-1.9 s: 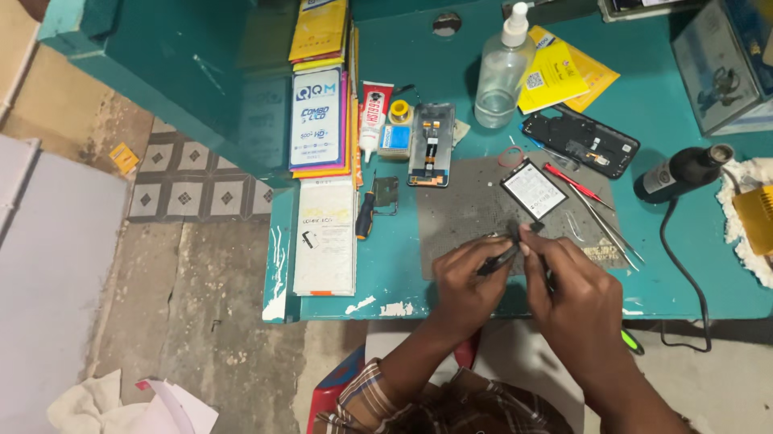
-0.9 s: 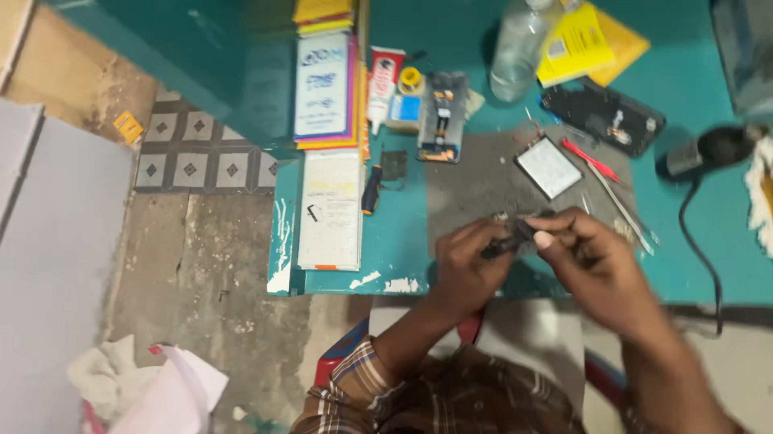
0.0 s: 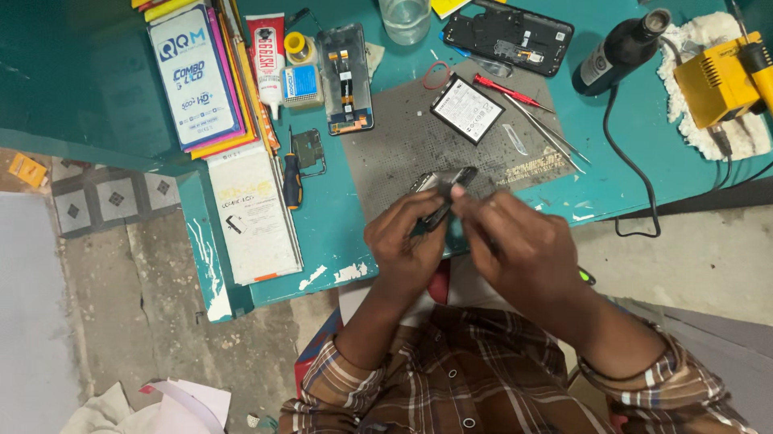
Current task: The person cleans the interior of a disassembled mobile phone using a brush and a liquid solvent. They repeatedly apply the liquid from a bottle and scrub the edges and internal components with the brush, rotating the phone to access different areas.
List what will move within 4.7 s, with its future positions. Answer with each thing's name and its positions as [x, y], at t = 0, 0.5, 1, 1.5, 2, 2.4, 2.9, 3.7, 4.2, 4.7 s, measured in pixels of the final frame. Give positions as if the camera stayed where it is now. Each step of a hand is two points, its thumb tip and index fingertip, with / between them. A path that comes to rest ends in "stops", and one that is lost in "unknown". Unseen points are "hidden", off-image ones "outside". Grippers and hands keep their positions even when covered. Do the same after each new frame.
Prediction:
left hand: [446, 210]/[439, 202] [448, 213]/[443, 202] [461, 224]/[456, 208] [458, 218]/[452, 206] [458, 220]/[454, 206] [459, 214]/[450, 200] [454, 211]/[447, 196] [460, 214]/[453, 201] stops
right hand: [465, 222]/[456, 198] [512, 198]/[491, 184] [482, 218]/[485, 195] [477, 215]/[474, 198] [473, 214]/[470, 196] [470, 210]/[464, 192] [471, 211]/[461, 186] [484, 209]/[479, 188] [481, 207]/[474, 185] [477, 209]/[470, 185]

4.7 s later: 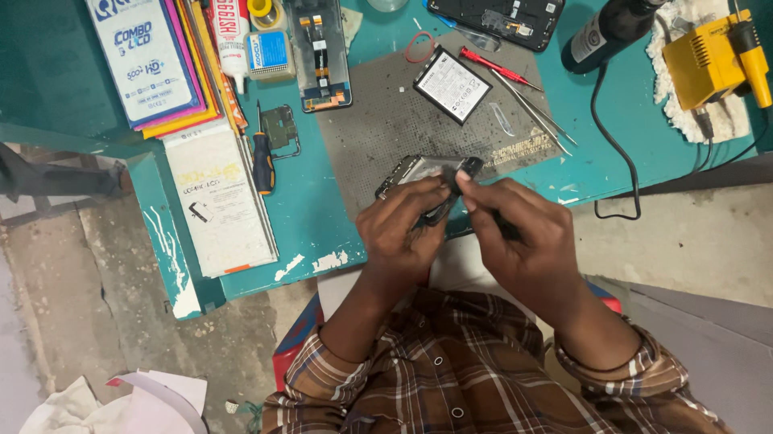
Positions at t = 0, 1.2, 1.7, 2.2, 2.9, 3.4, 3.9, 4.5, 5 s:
disassembled phone chassis: [429, 172] [432, 174] [433, 173] [438, 167] [435, 159] [436, 157] [434, 157] [428, 168] [430, 186]
green and black toothbrush: [507, 227] [504, 214] [502, 228] [504, 211] [496, 196] [496, 195] [496, 192] [503, 209] [511, 222]
left hand: [447, 207]/[442, 193] [452, 208]/[450, 191] [452, 207]/[450, 191] [451, 195]/[450, 175] [453, 179]/[449, 163] [453, 178]/[450, 161] [453, 176]/[450, 160] [449, 194]/[445, 173] [440, 203]/[433, 195]
right hand: [469, 202]/[463, 176] [477, 203]/[478, 170] [482, 206]/[467, 175] [481, 191]/[467, 156] [479, 177]/[463, 144] [479, 177]/[465, 141] [479, 176]/[461, 141] [475, 196]/[458, 160] [480, 212]/[474, 176]

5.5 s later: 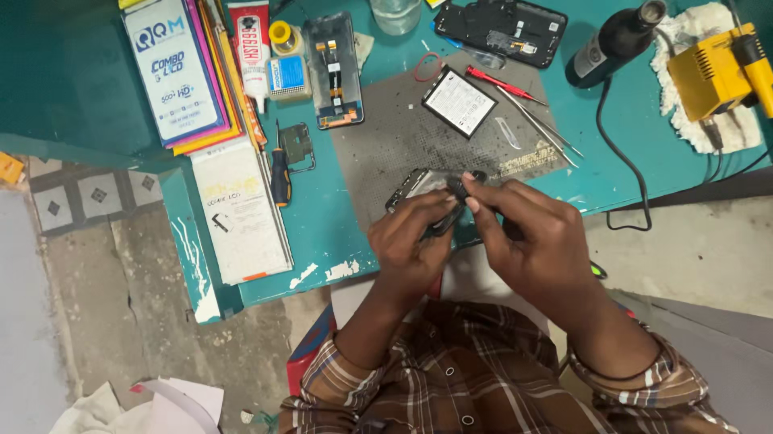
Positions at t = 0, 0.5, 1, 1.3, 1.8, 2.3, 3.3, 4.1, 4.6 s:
disassembled phone chassis: [432, 189] [435, 193] [439, 196] [442, 195] [442, 194] [436, 194] [444, 170] [397, 197] [390, 198]
green and black toothbrush: [516, 229] [535, 225] [506, 251] [519, 250] [523, 254] [509, 234] [539, 233] [536, 220] [499, 248]
left hand: [450, 223]/[443, 210] [451, 215]/[444, 209] [448, 223]/[449, 203] [457, 223]/[453, 208] [454, 218]/[450, 205] [453, 224]/[444, 210] [473, 279]/[448, 233] [445, 241]/[423, 189] [440, 229]/[420, 193]
right hand: [476, 209]/[466, 180] [503, 208]/[500, 181] [468, 237]/[466, 225] [481, 229]/[479, 212] [484, 249]/[479, 230] [474, 216]/[472, 204] [502, 215]/[505, 175] [550, 202]/[522, 166] [467, 244]/[476, 228]

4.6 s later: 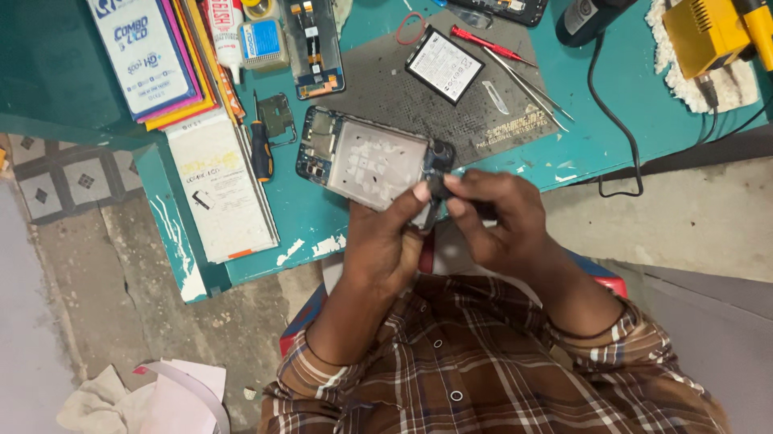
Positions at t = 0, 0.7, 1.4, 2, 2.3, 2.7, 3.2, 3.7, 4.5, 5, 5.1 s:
disassembled phone chassis: [372, 162] [360, 166] [333, 232] [341, 248] [339, 241] [334, 237] [331, 238] [313, 171] [408, 151] [397, 157] [391, 159]
green and black toothbrush: [483, 207] [495, 159] [424, 146] [433, 142] [436, 141] [427, 141] [426, 144] [428, 196] [513, 191] [545, 199] [549, 189]
left hand: [424, 191]/[403, 156] [428, 195]/[398, 154] [429, 221]/[448, 205] [432, 211]/[441, 190] [422, 213]/[436, 192] [432, 211]/[407, 180] [413, 220]/[425, 194] [400, 170]/[375, 153] [409, 177]/[417, 175] [427, 185]/[417, 154] [438, 189]/[421, 152]
right hand: [451, 205]/[459, 187] [509, 174]/[530, 152] [461, 206]/[477, 203] [467, 198]/[469, 192] [463, 206]/[462, 193] [454, 203]/[454, 192] [452, 203]/[451, 189] [447, 234]/[444, 221] [548, 216]/[578, 204] [584, 202]/[596, 185] [552, 185]/[552, 173]

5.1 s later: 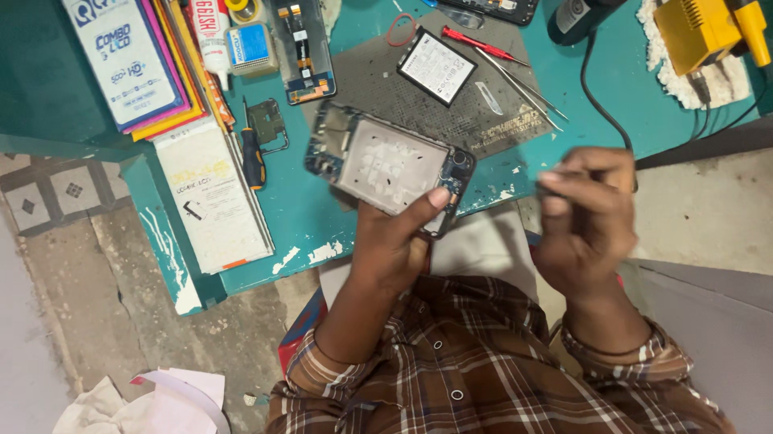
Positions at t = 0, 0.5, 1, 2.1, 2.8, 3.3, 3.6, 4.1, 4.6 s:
disassembled phone chassis: [389, 165] [371, 178] [355, 166] [416, 141] [401, 130] [403, 129] [404, 129] [392, 135] [380, 140]
green and black toothbrush: [550, 193] [544, 175] [545, 143] [508, 163] stops
dark solvent bottle: [580, 16] [580, 16] [580, 16] [610, 9] [576, 89] [574, 90] [574, 90] [618, 29] [588, 33]
left hand: [437, 195]/[419, 158] [457, 207]/[437, 191] [418, 212]/[392, 167] [462, 186]/[449, 148] [462, 190]/[446, 152] [464, 189]/[446, 146] [465, 188]/[444, 143] [452, 192]/[433, 148] [439, 194]/[412, 136]
right hand: [553, 190]/[552, 177] [484, 188]/[485, 169] [489, 131]/[476, 112] [570, 31]/outside [548, 116]/[538, 110] [534, 126]/[525, 121] [537, 128]/[527, 121] [575, 59]/[647, 13] [548, 59]/[597, 14]

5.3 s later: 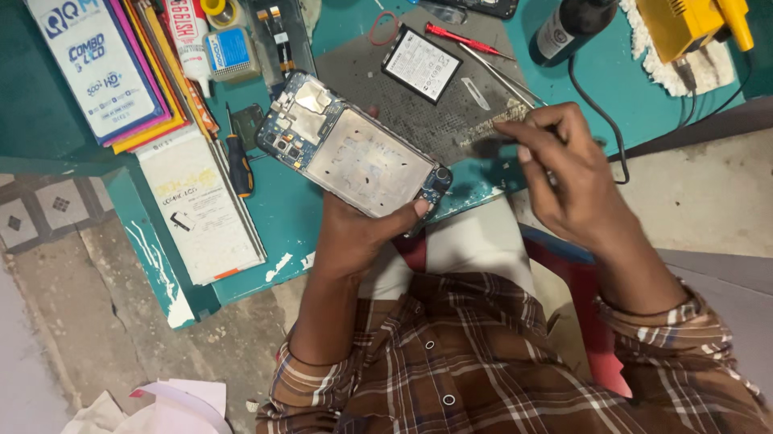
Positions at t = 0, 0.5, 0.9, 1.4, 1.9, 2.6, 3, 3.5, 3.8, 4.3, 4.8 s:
disassembled phone chassis: [354, 154] [366, 165] [371, 163] [377, 168] [372, 166] [369, 169] [367, 169] [363, 166] [350, 163] [346, 166] [371, 151]
green and black toothbrush: [537, 142] [533, 139] [545, 137] [566, 147] [558, 124] [548, 139] [556, 125] [566, 118] [511, 157] [525, 90] [519, 86]
left hand: [426, 208]/[373, 117] [442, 227]/[396, 140] [445, 219]/[404, 138] [453, 233]/[408, 149] [446, 224]/[399, 142] [446, 225]/[394, 134] [445, 223]/[391, 136] [436, 216]/[379, 129] [419, 198]/[362, 127] [403, 190]/[356, 137] [427, 191]/[415, 171]
right hand: [516, 158]/[500, 129] [450, 201]/[482, 102] [460, 195]/[504, 103] [480, 200]/[538, 118] [458, 192]/[524, 86] [458, 203]/[515, 108] [459, 190]/[519, 95] [474, 164]/[550, 75] [457, 165]/[504, 123] [506, 71]/[507, 34] [424, 170]/[418, 143]

